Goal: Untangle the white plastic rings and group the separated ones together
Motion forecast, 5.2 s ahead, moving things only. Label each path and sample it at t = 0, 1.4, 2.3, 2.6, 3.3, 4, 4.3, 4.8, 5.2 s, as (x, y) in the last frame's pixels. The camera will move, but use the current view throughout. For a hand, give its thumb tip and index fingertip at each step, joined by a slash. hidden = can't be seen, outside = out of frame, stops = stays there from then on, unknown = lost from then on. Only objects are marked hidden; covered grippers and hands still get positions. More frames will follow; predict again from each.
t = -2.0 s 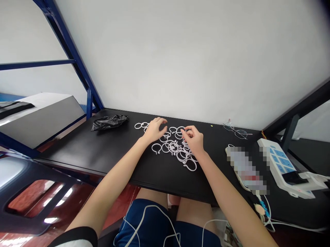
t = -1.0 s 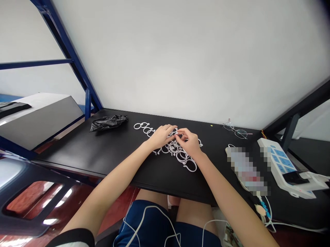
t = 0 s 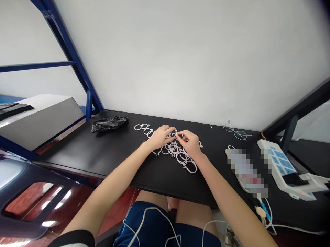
right hand: (178, 135)/(176, 136) (177, 136)/(174, 136) (181, 135)/(180, 135) (179, 137)/(179, 136) (181, 134)/(182, 132) (180, 136)/(180, 135) stops

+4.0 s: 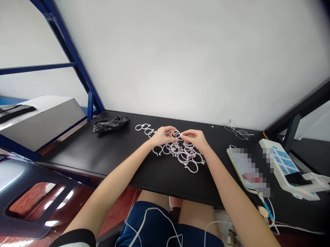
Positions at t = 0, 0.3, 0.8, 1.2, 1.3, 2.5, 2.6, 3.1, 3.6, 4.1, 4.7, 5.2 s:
left hand: (179, 141)/(178, 131) (179, 140)/(178, 131) (178, 140)/(178, 131) (177, 140)/(178, 130) (177, 140)/(178, 130) (176, 142)/(177, 132) (176, 141)/(177, 132) (176, 141)/(177, 133) (176, 141)/(177, 132) (177, 141)/(177, 131) (150, 127)/(148, 123) (150, 127)/(147, 126)
right hand: (181, 136)/(182, 135) (181, 136)/(182, 135) (181, 137)/(183, 136) (180, 137)/(182, 137) (180, 137)/(182, 137) (179, 137)/(182, 138) (179, 137)/(182, 138) (179, 138)/(181, 139) (179, 137)/(182, 139) (179, 136)/(181, 137) (187, 129)/(188, 130) (188, 128)/(188, 130)

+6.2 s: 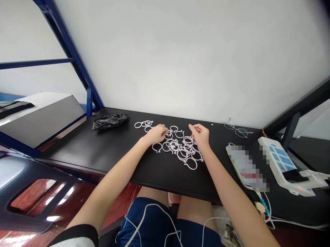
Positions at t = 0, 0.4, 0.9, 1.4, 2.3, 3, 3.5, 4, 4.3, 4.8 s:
white plastic ring: (169, 133) (169, 131) (173, 130) (174, 131) (174, 132) (173, 131) (173, 132) (173, 131) (177, 133) (178, 135)
left hand: (162, 134)/(167, 135) (165, 131)/(168, 132) (174, 133)/(174, 133) (177, 137)/(174, 138) (176, 137)/(179, 128) (176, 137)/(178, 130) (176, 136)/(177, 130) (175, 135)/(177, 131) (182, 137)/(182, 131) (184, 134)/(184, 134)
right hand: (189, 124)/(191, 129) (189, 124)/(191, 130) (177, 134)/(178, 132) (177, 134)/(179, 132) (177, 134)/(179, 135) (177, 134)/(179, 134) (177, 133)/(179, 134) (177, 134)/(179, 133) (182, 128)/(186, 136) (184, 131)/(182, 142)

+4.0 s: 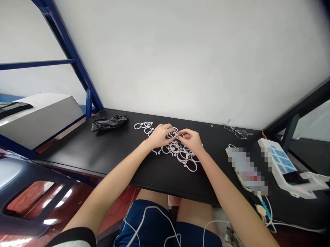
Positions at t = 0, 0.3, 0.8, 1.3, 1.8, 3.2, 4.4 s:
white plastic ring: (173, 133) (176, 135) (178, 137) (178, 137) (177, 138) (177, 137) (152, 125)
left hand: (175, 138)/(176, 133) (181, 139)/(182, 133) (184, 136)/(183, 136) (184, 138)/(182, 139) (177, 136)/(171, 143) (177, 137)/(171, 143) (154, 123)/(153, 125)
right hand: (176, 136)/(178, 135) (182, 130)/(185, 138) (183, 133)/(182, 144) (184, 134)/(182, 144) (180, 137)/(184, 148) (180, 137)/(182, 149) (202, 124)/(203, 136)

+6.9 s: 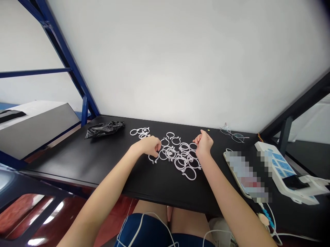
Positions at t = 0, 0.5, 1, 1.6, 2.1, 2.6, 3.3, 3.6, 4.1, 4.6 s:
white plastic ring: (153, 157) (166, 145) (174, 139) (174, 143) (176, 143) (175, 140) (176, 140) (176, 140) (176, 139) (171, 136)
left hand: (155, 155)/(158, 153) (168, 148)/(167, 147) (173, 144)/(172, 147) (177, 144)/(176, 147) (177, 144)/(177, 144) (175, 141)/(175, 141) (176, 142)/(176, 143) (176, 142)/(176, 143) (175, 139)/(175, 140) (174, 140)/(174, 141)
right hand: (201, 130)/(203, 139) (199, 128)/(200, 139) (179, 132)/(177, 137) (175, 136)/(177, 142) (176, 134)/(178, 140) (177, 133)/(174, 134) (177, 134)/(177, 137) (177, 134)/(177, 136) (177, 135)/(177, 136) (175, 137)/(175, 137)

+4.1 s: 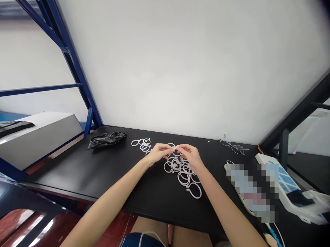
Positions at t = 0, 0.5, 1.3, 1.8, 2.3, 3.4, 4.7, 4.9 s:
white plastic ring: (176, 151) (171, 148) (170, 147) (170, 147) (170, 145) (168, 152) (167, 155) (167, 155)
left hand: (175, 150)/(175, 152) (174, 152)/(174, 153) (173, 151)/(172, 144) (173, 150)/(173, 145) (174, 148)/(174, 143) (167, 150)/(168, 152) (164, 149)/(168, 154) (163, 150)/(168, 154)
right hand: (177, 147)/(177, 147) (175, 149)/(175, 149) (175, 149)/(175, 149) (175, 148)/(175, 148) (175, 148)/(175, 148) (170, 154)/(170, 161) (170, 156)/(171, 164) (169, 156)/(170, 164)

